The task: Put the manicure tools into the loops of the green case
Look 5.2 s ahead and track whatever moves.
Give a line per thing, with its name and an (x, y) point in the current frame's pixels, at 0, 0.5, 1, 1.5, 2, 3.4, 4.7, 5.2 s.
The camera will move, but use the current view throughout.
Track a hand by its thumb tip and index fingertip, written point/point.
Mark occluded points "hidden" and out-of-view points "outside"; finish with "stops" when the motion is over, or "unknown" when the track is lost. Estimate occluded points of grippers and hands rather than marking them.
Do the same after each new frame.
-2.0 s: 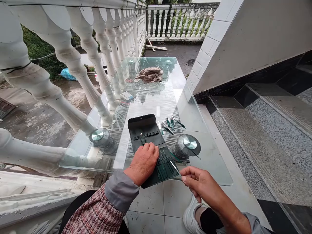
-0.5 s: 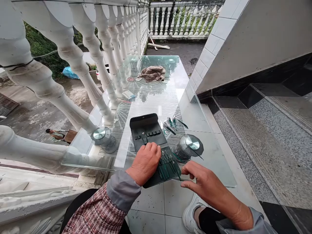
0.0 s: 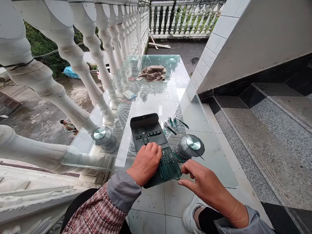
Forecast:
slim green tool with flat steel tip: (176, 169) (175, 166) (175, 164) (175, 162) (176, 161) (173, 160) stops
thin dark manicure pick: hidden hidden hidden hidden hidden (181, 161) (187, 173) (192, 176)
left hand: (156, 155)/(159, 147) (156, 155)/(159, 148) (156, 155)/(159, 148) (155, 154)/(160, 147) (156, 154)/(160, 147) (143, 148)/(149, 142) (144, 150)/(150, 144) (150, 151)/(153, 146)
right hand: (182, 179)/(186, 177) (182, 173)/(186, 176) (181, 171)/(185, 174) (181, 168)/(184, 171) (183, 172)/(186, 173) (186, 159)/(187, 162) (197, 186)/(190, 178) (199, 182)/(197, 180)

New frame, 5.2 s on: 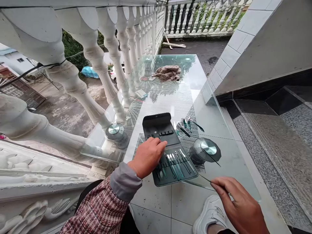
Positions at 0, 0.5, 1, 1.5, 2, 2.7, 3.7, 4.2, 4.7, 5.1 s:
green manicure case: (167, 148) (164, 144) (163, 144) (163, 144) (161, 148) (160, 151) stops
thin dark manicure pick: (207, 180) (184, 159) (179, 157) (180, 157) (177, 159) (177, 158) (177, 158) (177, 159) (176, 158) hidden
left hand: (162, 149)/(165, 145) (175, 162)/(176, 151) (157, 145)/(156, 152) (158, 143)/(156, 149) (162, 144)/(157, 149) (162, 152)/(157, 155) (158, 153)/(156, 157) (161, 154)/(157, 157) (160, 152)/(157, 157) (161, 156)/(159, 158)
right hand: (214, 187)/(211, 184) (194, 162)/(192, 164) (188, 155)/(186, 158) (187, 157)/(186, 158) (184, 157)/(182, 158) (183, 158)/(181, 159) (183, 157)/(181, 159) (183, 158)/(181, 159) (183, 158)/(181, 159) (198, 153)/(194, 152)

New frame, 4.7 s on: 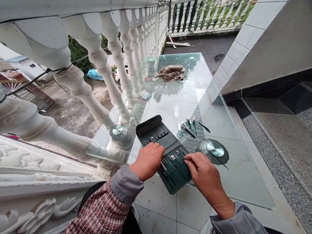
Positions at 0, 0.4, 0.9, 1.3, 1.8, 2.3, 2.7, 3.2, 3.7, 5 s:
thin green manicure stick: (221, 162) (217, 158) (213, 154) (189, 172) (182, 177) (179, 176) stops
left hand: (164, 153)/(161, 158) (165, 157)/(163, 160) (167, 156)/(166, 155) (167, 158)/(169, 157) (168, 157)/(167, 158) (169, 157)/(167, 159) (169, 157)/(168, 159) (168, 158)/(168, 159) (168, 157)/(168, 159) (165, 158)/(168, 158)
right hand: (188, 160)/(186, 161) (204, 155)/(200, 153) (217, 157)/(218, 161) (196, 175)/(192, 174) (188, 187)/(182, 181) (186, 184)/(179, 178) (190, 190)/(182, 182) (194, 188)/(182, 185) (193, 187)/(185, 182) (190, 185)/(187, 182)

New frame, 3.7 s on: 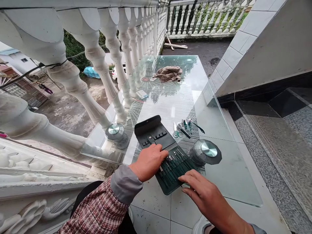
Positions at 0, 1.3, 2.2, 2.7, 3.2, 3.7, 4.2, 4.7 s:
left hand: (164, 157)/(163, 159) (160, 158)/(164, 158) (161, 158)/(163, 158) (160, 158)/(164, 158) (161, 159)/(164, 158) (161, 161)/(163, 160) (159, 162)/(161, 161) (154, 152)/(152, 157)
right hand: (187, 186)/(179, 182) (184, 184)/(181, 181) (181, 180)/(182, 181) (181, 179)/(182, 182) (190, 166)/(189, 163) (185, 169)/(187, 162) (180, 162)/(180, 154) (195, 123)/(195, 121)

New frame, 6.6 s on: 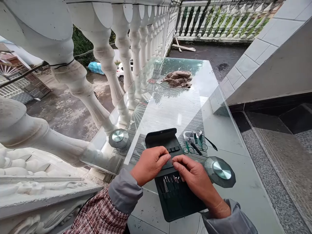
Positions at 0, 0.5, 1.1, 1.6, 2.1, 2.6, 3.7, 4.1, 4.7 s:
nail file with green handle: (172, 161) (167, 160) (163, 160) (157, 164) (156, 164) (154, 160) (154, 160) stops
left hand: (169, 156)/(168, 163) (161, 150)/(159, 158) (154, 144)/(159, 140) (152, 145)/(156, 138) (152, 147)/(157, 139) (150, 146)/(154, 140) stops
right hand: (175, 163)/(172, 165) (175, 168)/(169, 165) (173, 170)/(167, 167) (164, 170)/(161, 171) (159, 171)/(162, 180) (155, 167)/(157, 169) (159, 165)/(158, 166) (156, 162)/(158, 165) (154, 160)/(158, 163)

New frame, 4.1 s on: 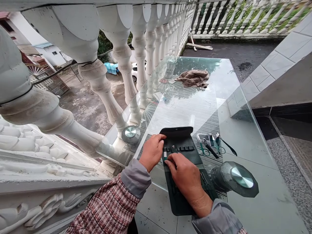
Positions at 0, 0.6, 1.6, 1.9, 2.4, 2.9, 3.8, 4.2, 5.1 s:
small green scissors: (203, 150) (203, 150) (203, 150) (205, 150) (209, 152) (189, 157) (178, 163) (177, 167) (173, 161)
left hand: (162, 141)/(167, 138) (162, 141)/(167, 138) (164, 143)/(169, 141) (165, 143)/(170, 140) (165, 143)/(170, 141) (182, 152)/(178, 150) (173, 147)/(172, 152) (164, 145)/(168, 142) (165, 145)/(169, 144)
right hand: (168, 159)/(170, 163) (167, 157)/(170, 160) (207, 152)/(208, 155) (208, 152)/(208, 156) (214, 154)/(215, 157) (195, 158)/(195, 163) (185, 172)/(176, 171) (183, 179)/(178, 183) (178, 169)/(174, 171)

